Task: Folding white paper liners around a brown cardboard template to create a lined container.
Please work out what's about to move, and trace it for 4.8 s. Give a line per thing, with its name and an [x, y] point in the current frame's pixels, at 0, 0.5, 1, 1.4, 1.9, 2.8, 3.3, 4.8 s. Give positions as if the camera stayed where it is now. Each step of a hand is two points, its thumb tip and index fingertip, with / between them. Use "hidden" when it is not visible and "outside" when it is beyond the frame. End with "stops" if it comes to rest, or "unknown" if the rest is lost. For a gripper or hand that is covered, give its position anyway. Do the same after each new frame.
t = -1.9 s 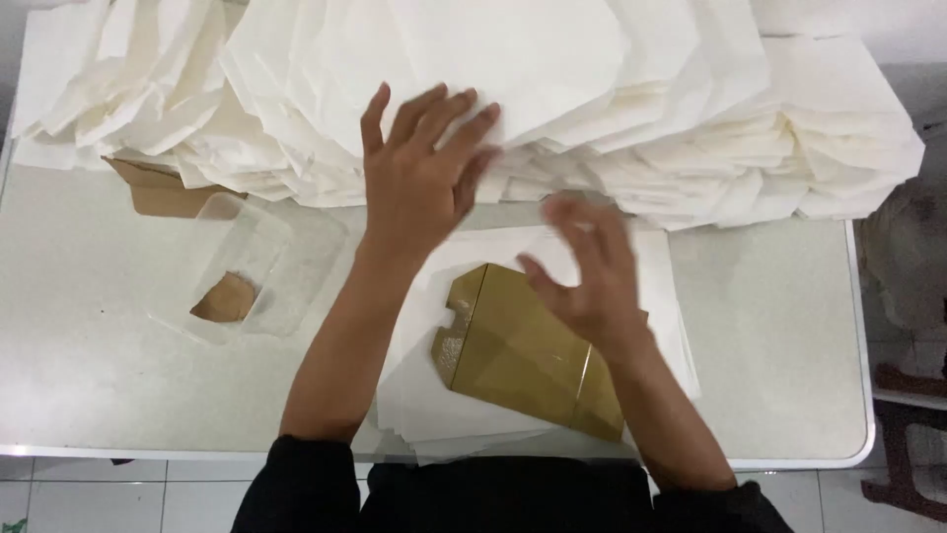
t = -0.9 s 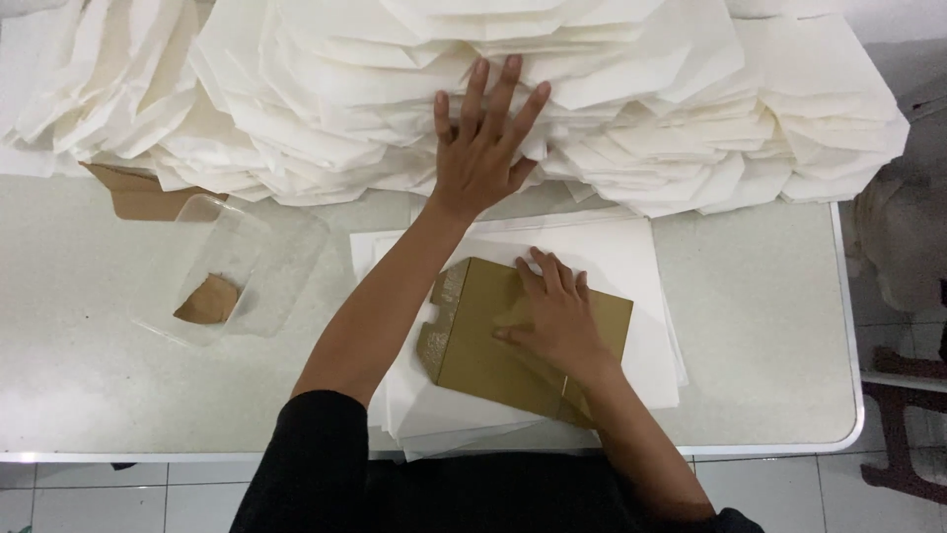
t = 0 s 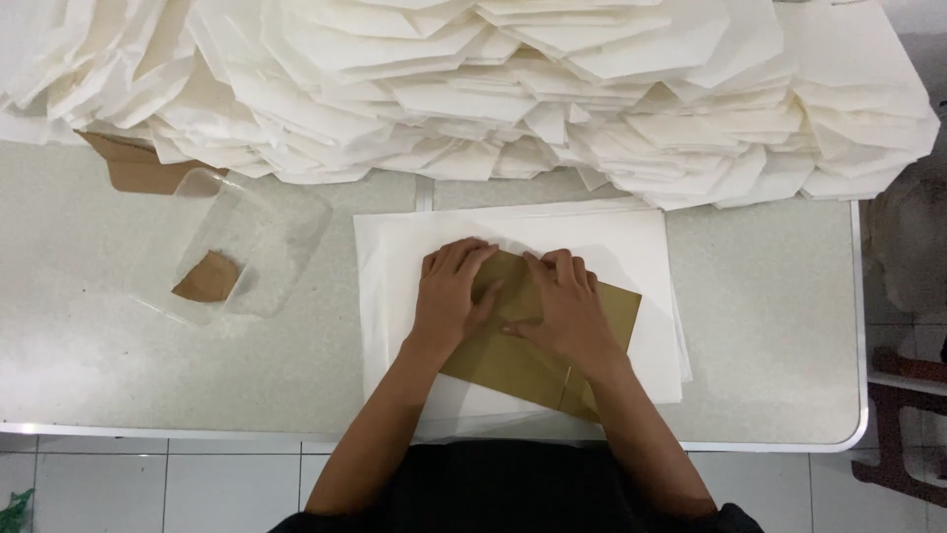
brown cardboard folding template: [530, 335] [529, 331] [530, 320] [551, 314] [530, 282] [507, 267] [508, 241] [519, 235]
left hand: [500, 281]/[497, 251] [483, 269]/[482, 241] [490, 270]/[483, 242] [482, 278]/[467, 244] [428, 268]/[420, 273] [418, 339]/[439, 339] [430, 286]/[403, 261] [469, 189]/[460, 188]
right hand: [511, 335]/[525, 261] [499, 317]/[524, 262] [591, 219]/[570, 244] [654, 218]/[603, 240] [641, 278]/[609, 243] [547, 195]/[563, 166] [603, 251]/[642, 216] [677, 264]/[680, 267]

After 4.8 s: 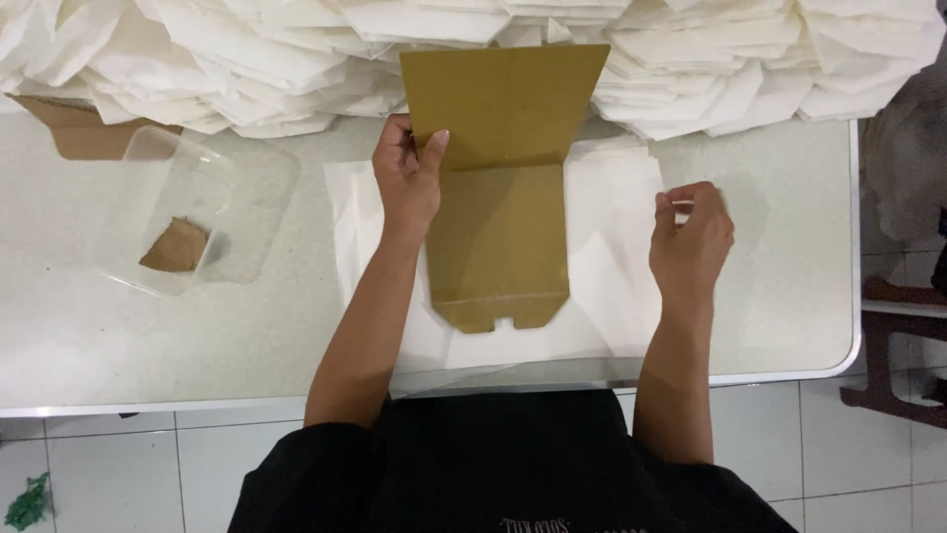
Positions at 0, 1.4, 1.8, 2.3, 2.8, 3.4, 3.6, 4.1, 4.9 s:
left hand: [442, 130]/[432, 129] [462, 136]/[460, 124] [459, 153]/[441, 113] [438, 234]/[432, 201] [448, 240]/[445, 204] [447, 229]/[433, 187] [452, 210]/[435, 176] [465, 186]/[440, 169] [455, 172]/[425, 162]
right hand: [667, 198]/[670, 200] [499, 239]/[501, 223] [492, 246]/[494, 220] [513, 239]/[511, 214] [510, 249]/[515, 214] [544, 200]/[553, 180] [554, 176]/[570, 166] [553, 179]/[571, 175] [570, 168]/[609, 125]

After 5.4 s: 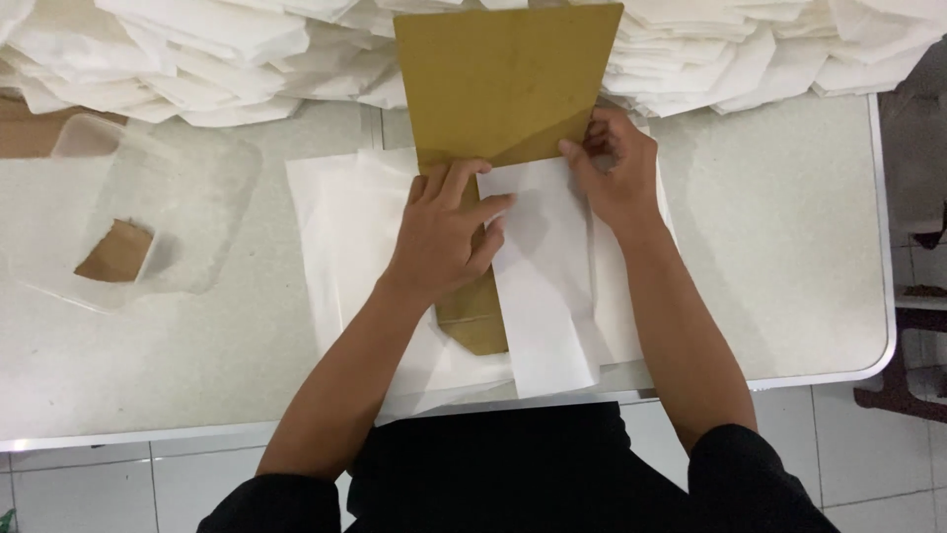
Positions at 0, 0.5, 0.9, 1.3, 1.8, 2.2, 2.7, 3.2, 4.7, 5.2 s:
brown cardboard folding template: [500, 166] [500, 165] [498, 163] [502, 167] [500, 168] [500, 169] [501, 173] [500, 173] [512, 189] [527, 185]
white paper sheet: [511, 278] [507, 280] [510, 276] [503, 277] [503, 281] [502, 279] [506, 278] [506, 278] [540, 277] [541, 279]
left hand: [493, 221]/[509, 204] [479, 204]/[465, 184] [438, 176]/[418, 149] [430, 159]/[422, 160] [423, 158]/[417, 164] [426, 158]/[417, 165] [432, 165]/[423, 170] [441, 162]/[428, 172] [448, 165]/[434, 175] [448, 161]/[438, 175]
right hand: [567, 145]/[577, 122] [572, 151]/[602, 126] [511, 219]/[512, 189] [473, 281]/[481, 221] [497, 263]/[512, 209] [495, 259]/[508, 202] [495, 252]/[511, 198] [498, 232]/[519, 192] [668, 244]/[703, 200] [656, 233]/[711, 183]

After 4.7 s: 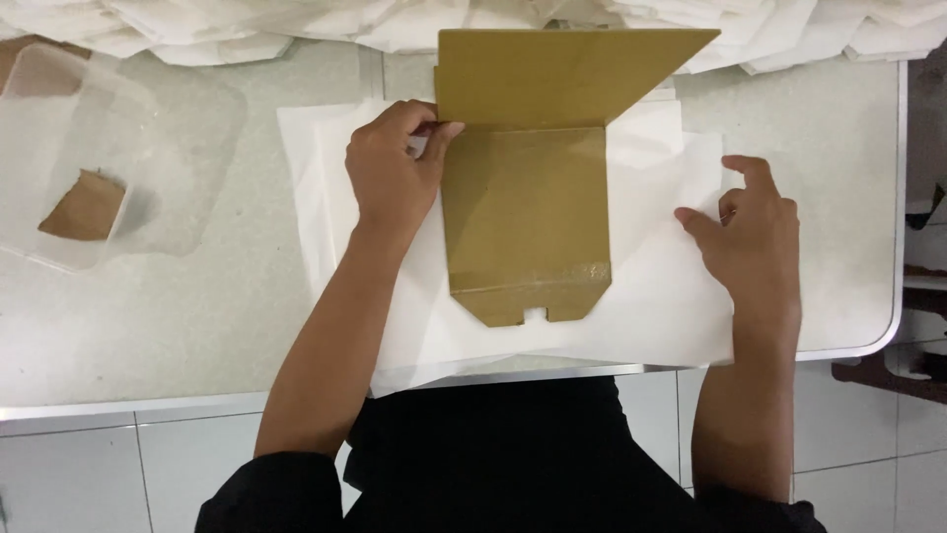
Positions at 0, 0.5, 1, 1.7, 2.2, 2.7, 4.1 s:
brown cardboard folding template: [527, 151] [539, 148] [535, 140] [529, 148] [533, 138] [534, 133] [540, 134]
left hand: [456, 123]/[440, 133] [456, 118]/[445, 133] [454, 117]/[446, 137] [455, 125]/[441, 145] [479, 127]/[432, 129] [546, 237]/[542, 211] [545, 222]/[545, 189]
right hand: [685, 216]/[725, 169] [674, 204]/[736, 152] [608, 217]/[608, 187] [549, 218]/[539, 193] [569, 177]/[600, 148] [618, 72]/[643, 33] [626, 82]/[629, 59]

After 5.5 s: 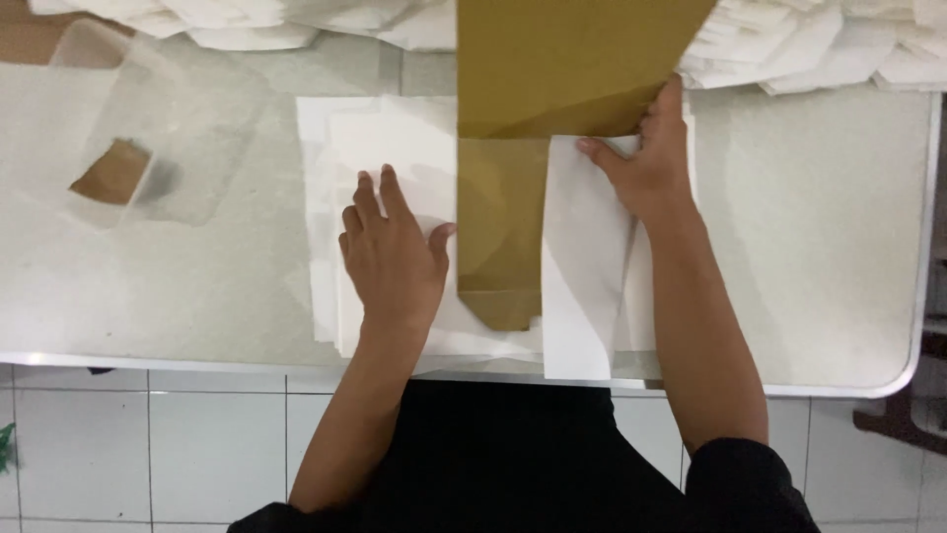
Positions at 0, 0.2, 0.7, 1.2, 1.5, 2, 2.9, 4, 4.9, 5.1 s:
white paper sheet: [525, 243] [519, 242] [505, 242] [492, 241] [485, 246] [493, 245] [510, 240] [503, 246] [492, 250] [492, 251]
left hand: [447, 227]/[383, 170] [462, 219]/[377, 163] [411, 213]/[373, 198] [390, 215]/[345, 197] [385, 225]/[340, 207] [433, 208]/[384, 161] [494, 130]/[476, 94] [497, 127]/[474, 86] [535, 161]/[454, 79] [537, 163]/[455, 82]
right hand: [579, 138]/[638, 67] [584, 139]/[639, 69] [595, 132]/[638, 63] [594, 131]/[635, 56] [588, 129]/[628, 61] [588, 125]/[627, 65] [614, 207]/[652, 165] [535, 211]/[529, 177] [614, 192]/[621, 191] [618, 195]/[617, 203]

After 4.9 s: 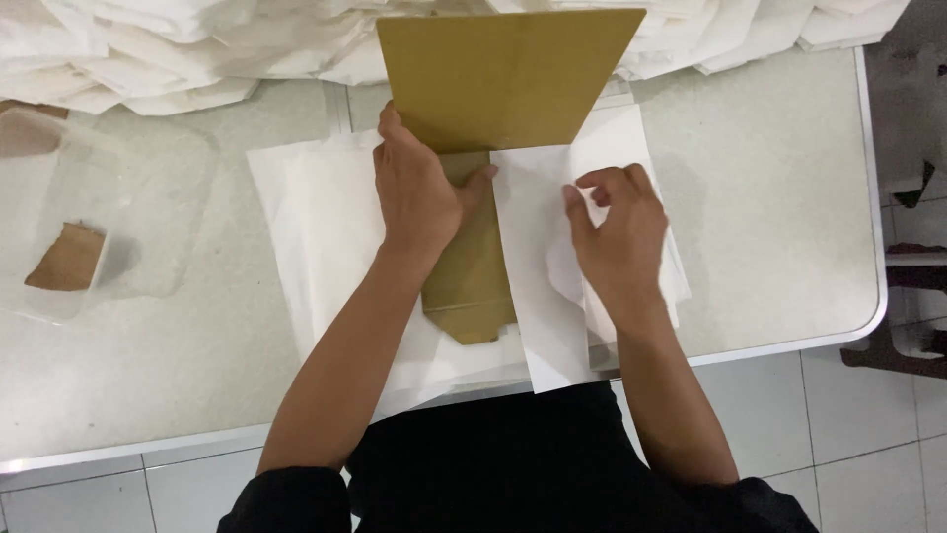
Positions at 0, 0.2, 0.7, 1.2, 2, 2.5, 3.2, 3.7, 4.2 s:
right hand: [574, 190]/[580, 188] [578, 192]/[579, 200] [584, 189]/[584, 201] [582, 152]/[579, 156] [587, 188]/[591, 202] [588, 269]/[590, 277] [578, 156]/[599, 120] [535, 229]/[550, 177] [547, 190]/[588, 149]

